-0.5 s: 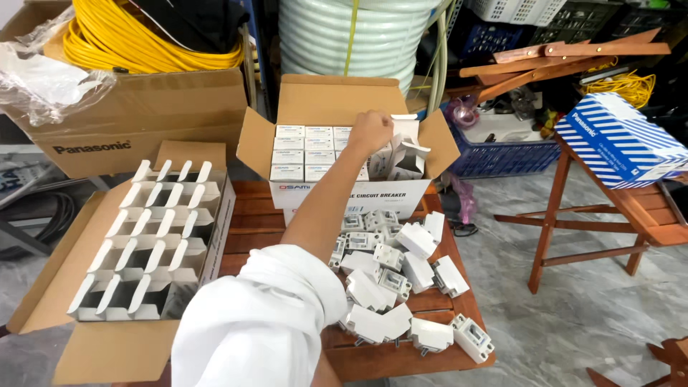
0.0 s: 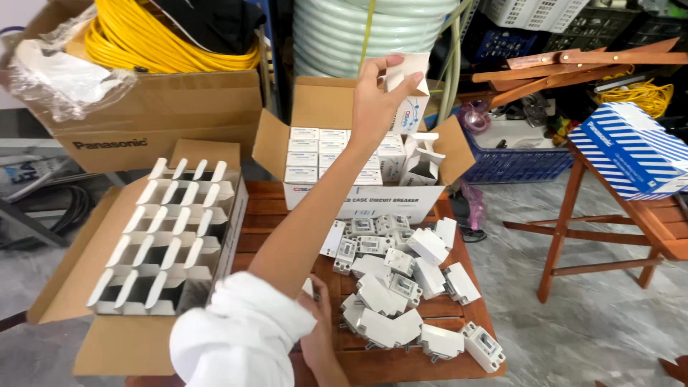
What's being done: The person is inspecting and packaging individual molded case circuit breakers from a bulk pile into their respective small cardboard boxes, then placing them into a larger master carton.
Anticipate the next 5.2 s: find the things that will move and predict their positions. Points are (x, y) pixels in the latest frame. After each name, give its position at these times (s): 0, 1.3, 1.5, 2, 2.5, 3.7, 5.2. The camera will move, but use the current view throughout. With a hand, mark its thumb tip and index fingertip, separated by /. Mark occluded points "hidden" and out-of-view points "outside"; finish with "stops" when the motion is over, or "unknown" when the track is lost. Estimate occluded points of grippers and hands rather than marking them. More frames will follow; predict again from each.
small white cardboard box: (409, 95) (260, 343) (255, 350) (248, 346) (257, 340) (256, 349) (275, 335)
white circuit breaker: (308, 288) (273, 308) (258, 305) (265, 314) (263, 328) (261, 332) (272, 341)
left hand: (417, 74)/(401, 64) (250, 324)/(264, 304) (249, 323)/(263, 296) (227, 318)/(260, 300) (239, 323)/(261, 299) (231, 341)/(261, 312) (267, 359)/(261, 327)
right hand: (299, 294)/(307, 277) (264, 322)/(294, 290) (246, 326)/(280, 288) (254, 334)/(282, 303) (262, 347)/(270, 321) (259, 350)/(267, 321) (448, 307)/(448, 301)

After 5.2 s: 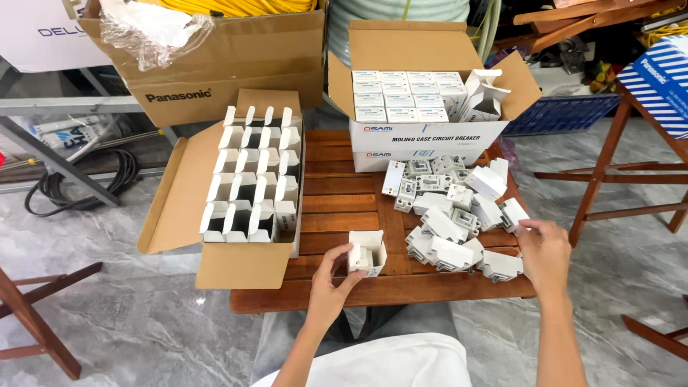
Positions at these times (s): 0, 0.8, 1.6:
right hand: (521, 228)/(518, 224) (507, 230)/(507, 218) (498, 229)/(501, 226)

